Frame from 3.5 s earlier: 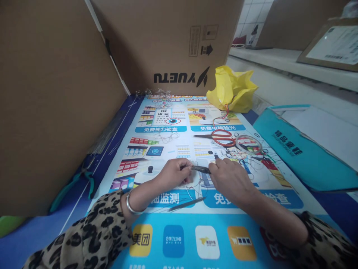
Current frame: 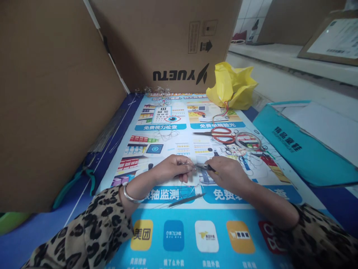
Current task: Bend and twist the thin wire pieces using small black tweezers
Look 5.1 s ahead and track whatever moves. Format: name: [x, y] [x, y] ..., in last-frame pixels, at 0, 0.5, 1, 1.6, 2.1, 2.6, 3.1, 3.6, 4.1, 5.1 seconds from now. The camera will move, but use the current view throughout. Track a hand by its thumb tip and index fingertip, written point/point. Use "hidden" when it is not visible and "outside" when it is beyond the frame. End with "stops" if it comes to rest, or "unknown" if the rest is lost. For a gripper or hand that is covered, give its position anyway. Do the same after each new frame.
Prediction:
small black pliers with yellow handles: [207, 167] [207, 169] [205, 172] [204, 172] [211, 165] [214, 162] [210, 161] [197, 152] [199, 158] [210, 154]
thin wire piece: [194, 168] [194, 168] [192, 173] [192, 174] [192, 167] [187, 161] [184, 156] [185, 148] [186, 153] hidden
left hand: [195, 168]/[193, 172] [194, 170]/[194, 172] [196, 174]/[193, 178] [196, 177]/[193, 180] [192, 166]/[191, 167] [187, 158]/[187, 157] [182, 152]/[184, 154] [182, 150]/[185, 152] [183, 152]/[186, 151] [175, 148]/[177, 147]
right hand: [209, 169]/[207, 167] [209, 171]/[206, 168] [209, 172]/[206, 171] [210, 171]/[208, 170] [212, 168]/[210, 163] [214, 165]/[214, 160] [213, 163]/[210, 159] [192, 154]/[192, 154] [197, 161]/[196, 161] [203, 153]/[204, 154]

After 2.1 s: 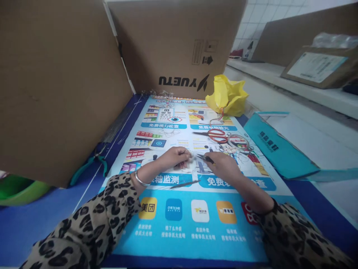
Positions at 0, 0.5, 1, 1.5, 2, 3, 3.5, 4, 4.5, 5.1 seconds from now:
small black pliers with yellow handles: [206, 158] [209, 156] [206, 155] [195, 147] [197, 153] [206, 148] [203, 164] [192, 186] stops
thin wire piece: [191, 158] [188, 153] [185, 149] [186, 143] [186, 148] hidden hidden hidden hidden hidden
left hand: [192, 157]/[191, 159] [188, 151]/[187, 150] [184, 146]/[185, 148] [183, 144]/[186, 147] [184, 146]/[187, 146] [177, 143]/[179, 142] [179, 145]/[181, 146] [182, 169]/[191, 162] [179, 164]/[186, 156] [180, 162]/[184, 156]
right hand: [207, 161]/[206, 157] [210, 158]/[210, 155] [208, 157]/[207, 154] [191, 148]/[191, 149] [195, 155]/[194, 155] [201, 147]/[202, 149] [200, 165]/[199, 164] [194, 188]/[192, 183] [194, 185]/[194, 183] [198, 181]/[198, 183]

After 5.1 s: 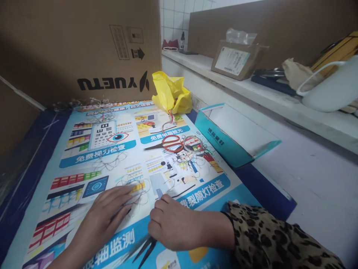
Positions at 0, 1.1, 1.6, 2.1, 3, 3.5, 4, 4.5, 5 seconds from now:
small black pliers with yellow handles: [151, 240] [157, 228] [206, 135] [198, 134] [197, 137] [200, 135] [202, 142] [205, 151] [213, 145]
left hand: [130, 209]/[134, 197] [140, 234]/[146, 223] [134, 230]/[141, 220] [133, 225]/[139, 217] [133, 226]/[140, 217] [133, 229]/[139, 218] [133, 231]/[140, 220] stops
right hand: [157, 229]/[159, 228] [160, 224]/[154, 222] [205, 136]/[207, 138] [198, 142]/[201, 138] [196, 142]/[199, 139] [200, 142]/[203, 138] unknown

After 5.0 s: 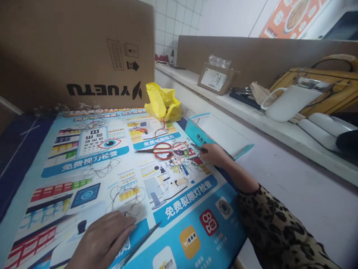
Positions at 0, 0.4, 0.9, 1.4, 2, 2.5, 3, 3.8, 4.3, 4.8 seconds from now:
small black pliers with yellow handles: [201, 149] [202, 154] [199, 162] [189, 166] [199, 165] [202, 168] [207, 172] [195, 177] [195, 173] [190, 176]
left hand: [131, 233]/[136, 223] [130, 232]/[136, 224] [131, 232]/[137, 223] [131, 231]/[136, 223] [132, 230]/[137, 223] [131, 231]/[136, 223] [129, 231]/[134, 222] [130, 231]/[135, 223] [131, 230]/[136, 222] [130, 224]/[136, 216]
right hand: [202, 155]/[203, 156] [203, 161]/[204, 162] [197, 166]/[198, 168] [194, 167]/[193, 168] [201, 171]/[201, 172] [204, 176]/[204, 176] [207, 182]/[208, 181] [195, 182]/[198, 182] [196, 179]/[198, 180] [186, 183]/[186, 182]

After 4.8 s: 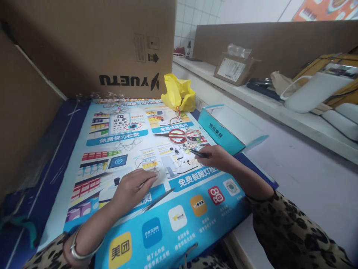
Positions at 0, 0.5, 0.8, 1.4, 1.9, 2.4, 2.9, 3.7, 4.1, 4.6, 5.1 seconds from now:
small black pliers with yellow handles: [202, 155] [163, 152] [158, 156] [152, 165] [170, 147] [176, 165] [164, 186] [172, 186] [179, 159] [176, 156] [177, 157]
thin wire piece: hidden [151, 168] [147, 169] [145, 172] [137, 167] [137, 165] [140, 168] [158, 186] [141, 168] [95, 150] [89, 149]
left hand: [153, 180]/[158, 176] [147, 171]/[153, 168] [144, 169]/[145, 172] [143, 168]/[143, 171] [133, 163]/[135, 168] [130, 162]/[131, 167] [134, 163]/[134, 168] [155, 183]/[156, 187] [138, 167]/[138, 170] [90, 150]/[93, 153] [85, 149]/[88, 152]
right hand: [198, 160]/[198, 160] [154, 165]/[156, 160] [151, 167]/[153, 166] [147, 176]/[151, 175] [164, 150]/[160, 154] [175, 159]/[173, 172] [159, 190]/[166, 205] [167, 189]/[169, 191] [182, 161]/[183, 162] [180, 160]/[180, 158] [180, 160]/[181, 158]

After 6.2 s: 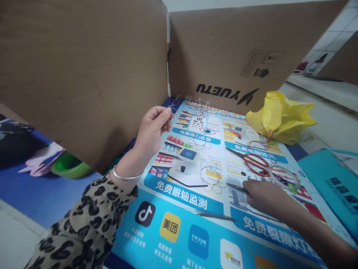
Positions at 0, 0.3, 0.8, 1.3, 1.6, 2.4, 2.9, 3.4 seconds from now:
small black pliers with yellow handles: [243, 190] [257, 186] [196, 162] [180, 150] [175, 149] [196, 135] [212, 147] [230, 188]
thin wire piece: [172, 111] [181, 120] hidden hidden hidden hidden hidden hidden
left hand: [170, 110]/[170, 115] [181, 120]/[179, 125] [169, 153]/[166, 156] [161, 158]/[164, 160] [156, 150]/[161, 152] [169, 175]/[173, 155] [175, 161]/[173, 157] [211, 198]/[210, 195]
right hand: [249, 192]/[247, 194] [251, 188]/[254, 193] [197, 167]/[197, 169] [180, 155]/[181, 156] [178, 156]/[180, 157] [189, 145]/[192, 145] [202, 153]/[205, 153] [217, 195]/[217, 192]

